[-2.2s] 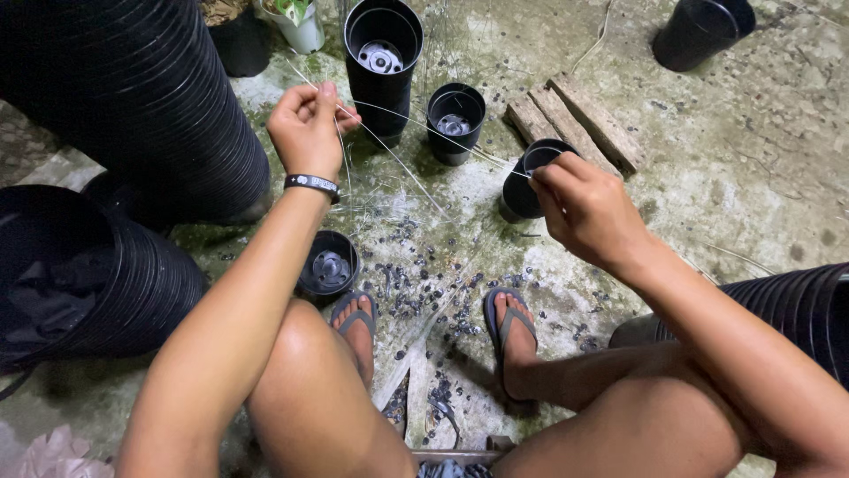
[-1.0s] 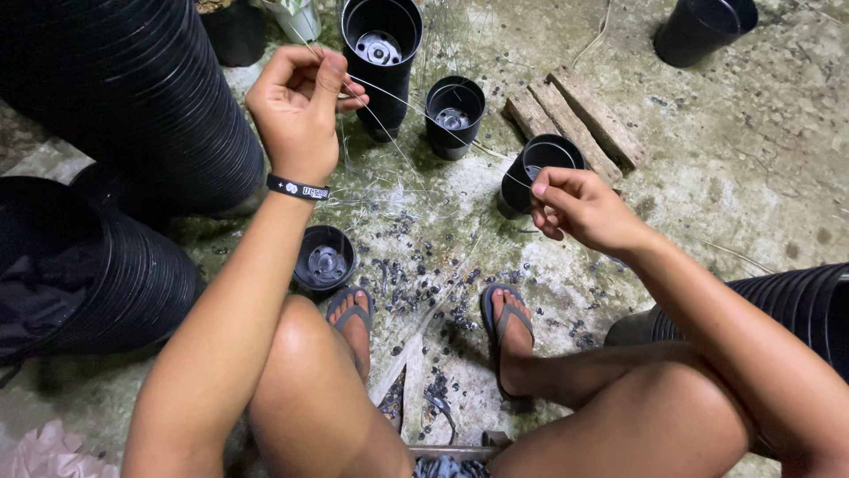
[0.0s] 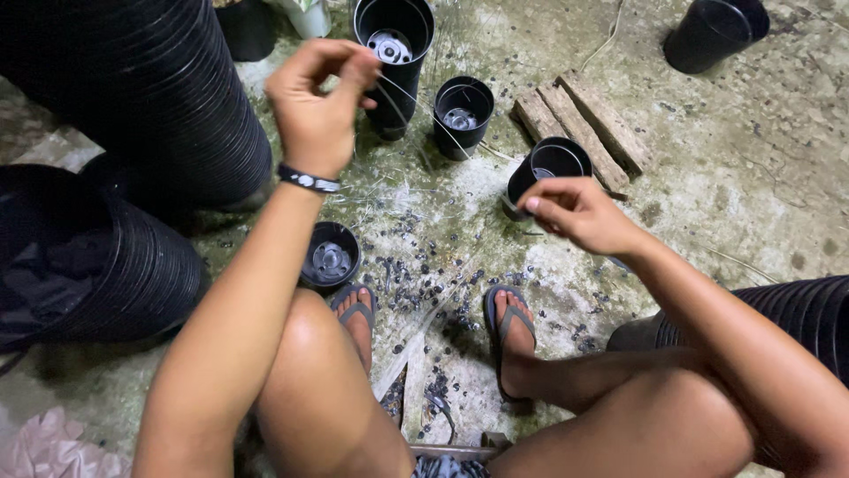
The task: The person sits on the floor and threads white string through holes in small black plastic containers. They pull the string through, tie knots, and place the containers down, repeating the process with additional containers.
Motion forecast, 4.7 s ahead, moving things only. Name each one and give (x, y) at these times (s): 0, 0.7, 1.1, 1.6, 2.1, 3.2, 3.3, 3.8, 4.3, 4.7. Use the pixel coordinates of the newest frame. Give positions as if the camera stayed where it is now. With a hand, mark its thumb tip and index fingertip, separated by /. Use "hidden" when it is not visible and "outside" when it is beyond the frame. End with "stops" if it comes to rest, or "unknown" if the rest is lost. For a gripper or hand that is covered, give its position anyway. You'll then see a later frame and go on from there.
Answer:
small black plastic pot: (329, 254) (329, 254) (329, 254) (329, 254) (329, 254) (329, 254) (329, 254) (329, 254) (271, 245) (197, 242)
bunch of thin white wire strands: (395, 90) (506, 161) (574, 136) (594, 128) (597, 126) (662, 177) (650, 170) (613, 141) (571, 123) (533, 103)
left hand: (368, 55)/(368, 55) (508, 165)/(505, 158) (452, 180)/(446, 176) (430, 155)/(430, 156) (425, 134)/(428, 132) (417, 166)/(419, 167) (414, 158)/(415, 160) (356, 291)/(358, 274) (352, 277)/(350, 267) (346, 289)/(340, 272)
right hand: (531, 207)/(521, 216) (507, 178)/(502, 167) (604, 124)/(608, 124) (640, 119)/(643, 124) (654, 110)/(647, 119) (708, 156)/(695, 164) (698, 136)/(687, 157) (659, 147)/(654, 147) (612, 120)/(610, 121) (567, 94)/(570, 96)

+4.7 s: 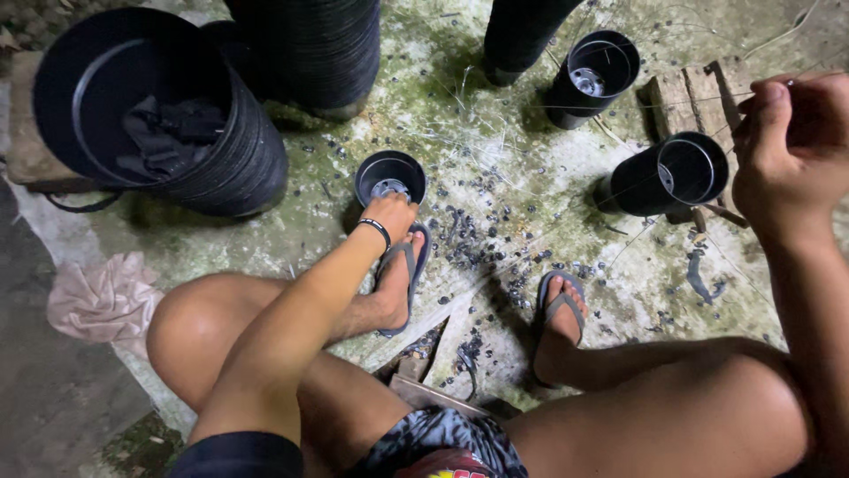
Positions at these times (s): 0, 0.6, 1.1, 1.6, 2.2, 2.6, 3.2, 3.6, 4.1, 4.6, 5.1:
small black plastic pot: (390, 182) (417, 206) (398, 233) (712, 346) (658, 366) (591, 355) (579, 344) (587, 320) (583, 313) (588, 320) (588, 320)
bunch of thin white wire strands: (716, 98) (720, 98) (735, 109) outside outside outside outside outside outside outside outside
left hand: (408, 232)/(406, 214) (399, 187)/(418, 177) (394, 191)/(405, 185) (489, 270)/(511, 265) (562, 376)/(593, 355) (538, 390)/(575, 366) (545, 397)/(584, 376) (562, 398)/(600, 372) (570, 412)/(612, 389) (474, 254)/(489, 216) (454, 240)/(473, 225)
right hand: (771, 100)/(772, 104) (768, 104)/(765, 108) (787, 101)/(776, 117) outside outside outside outside outside outside outside outside

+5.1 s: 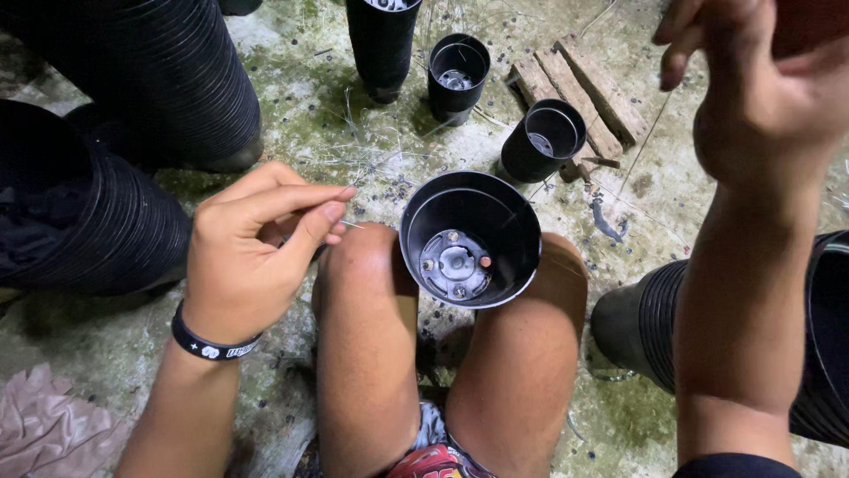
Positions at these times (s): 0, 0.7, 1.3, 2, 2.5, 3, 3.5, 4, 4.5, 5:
small black plastic pot: (470, 239) (470, 239) (454, 239) (476, 225) (471, 227) (473, 233) (451, 239) (453, 247) (448, 239) (446, 238)
bunch of thin white wire strands: (610, 93) (543, 77) (464, 80) (451, 84) (458, 79) (470, 85) (487, 89) (472, 94) (485, 88) (499, 80)
left hand: (337, 207)/(348, 189) (319, 203)/(330, 182) (308, 185)/(318, 170) (334, 166)/(341, 156) (336, 168)/(343, 156) (328, 190)/(335, 174) (327, 210)/(335, 193) (330, 211)/(338, 196) stops
right hand: (746, 13)/(687, 23) (571, 250)/(565, 236) (565, 239)/(554, 233) (538, 239)/(529, 229) (533, 235)/(523, 228) (547, 222)/(540, 203) (533, 207)/(527, 198) (539, 212)/(522, 196) (487, 220)/(529, 194) (500, 204)/(532, 177)

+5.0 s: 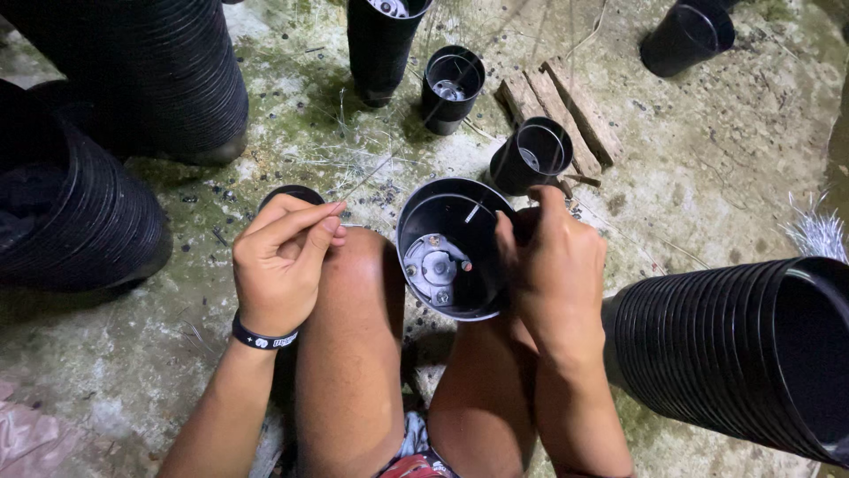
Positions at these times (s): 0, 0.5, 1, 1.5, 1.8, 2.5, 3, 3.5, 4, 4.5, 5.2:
small black plastic pot: (455, 250) (457, 249) (467, 236) (480, 247) (480, 249) (477, 251) (473, 252) (467, 258) (469, 256) (472, 243) (477, 247)
bunch of thin white wire strands: (504, 100) (511, 104) (529, 104) (505, 81) (512, 100) (510, 105) (508, 105) (496, 104) (505, 104) (527, 116) (496, 112)
left hand: (331, 221)/(341, 204) (339, 215)/(347, 201) (343, 215)/(351, 204) (433, 223)/(442, 207) (452, 217)/(459, 204) (458, 223)/(462, 207) (460, 240)/(456, 211) (439, 270)/(439, 257) (454, 256)/(444, 247) (476, 259)/(466, 250) (482, 256)/(476, 245)
right hand: (498, 217)/(530, 193) (516, 215)/(535, 187) (413, 284)/(418, 267) (519, 251)/(522, 232) (523, 254)/(522, 239) (515, 258)/(514, 242) (501, 269)/(506, 248) (491, 297)/(492, 276) (498, 284)/(501, 268) (511, 238)/(504, 213) (492, 244)/(492, 238)

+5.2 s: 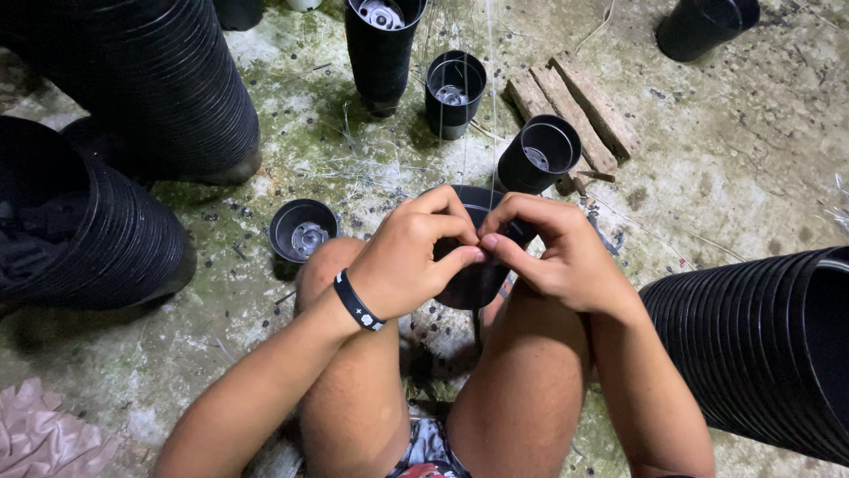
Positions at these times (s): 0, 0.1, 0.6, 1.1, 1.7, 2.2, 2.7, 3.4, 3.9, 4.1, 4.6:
small black plastic pot: (474, 247) (473, 247) (464, 260) (463, 262) (470, 262) (464, 263) (455, 255) (454, 252) (472, 216) (485, 191) (492, 170)
bunch of thin white wire strands: (484, 113) (481, 113) (471, 114) (464, 117) (457, 112) (436, 114) (445, 121) (486, 117) (530, 88) (547, 72) (565, 59)
left hand: (479, 256)/(473, 245) (480, 255)/(475, 243) (479, 264)/(472, 251) (485, 238)/(479, 225) (492, 223)/(478, 226) (485, 230)/(478, 220) (452, 274)/(438, 262) (461, 270)/(441, 264) (479, 255)/(475, 235) (496, 235)/(492, 216) (506, 228)/(501, 215)
right hand: (488, 243)/(489, 238) (488, 241)/(488, 236) (488, 248)/(491, 246) (485, 254)/(493, 251) (496, 279)/(493, 266) (514, 266)/(504, 253) (487, 272)/(483, 257) (486, 263)/(491, 256) (512, 238)/(511, 224) (533, 218)/(551, 177) (527, 211)/(536, 214)

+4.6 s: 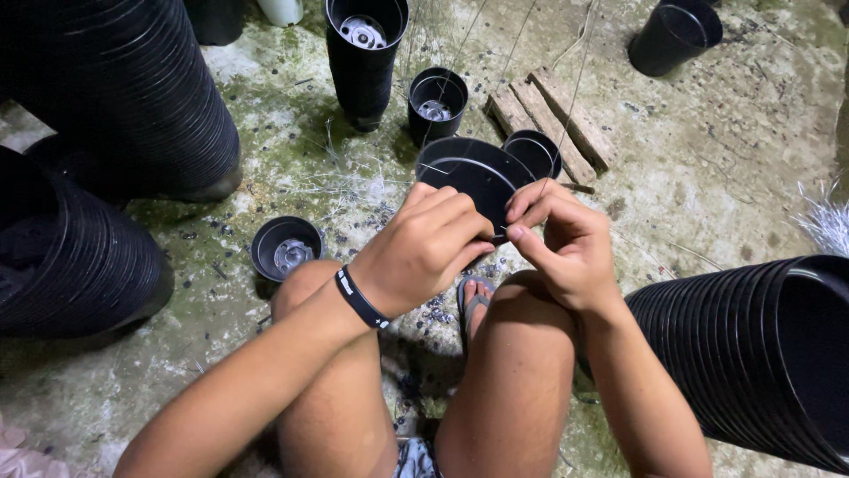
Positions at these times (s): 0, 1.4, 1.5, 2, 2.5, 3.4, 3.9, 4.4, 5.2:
small black plastic pot: (475, 193) (462, 171) (476, 173) (492, 199) (493, 201) (491, 222) (489, 222) (490, 221) (486, 213)
bunch of thin white wire strands: (544, 86) (667, 137) (663, 138) (673, 100) (547, 95) (543, 92) (532, 90) (521, 87) (572, 84)
left hand: (489, 251)/(485, 238) (495, 267)/(513, 249) (473, 236)/(487, 203) (478, 219)/(476, 206) (502, 192)/(497, 185) (508, 207)/(499, 199) (508, 200)/(498, 195) (511, 192)/(501, 187) (506, 215)/(499, 208)
right hand: (510, 232)/(518, 235) (514, 209)/(513, 214) (523, 210)/(521, 211) (546, 192)/(536, 178) (539, 183)/(530, 168) (521, 186)/(518, 187) (518, 192)/(522, 189) (521, 193)/(520, 186) (523, 200)/(518, 195)

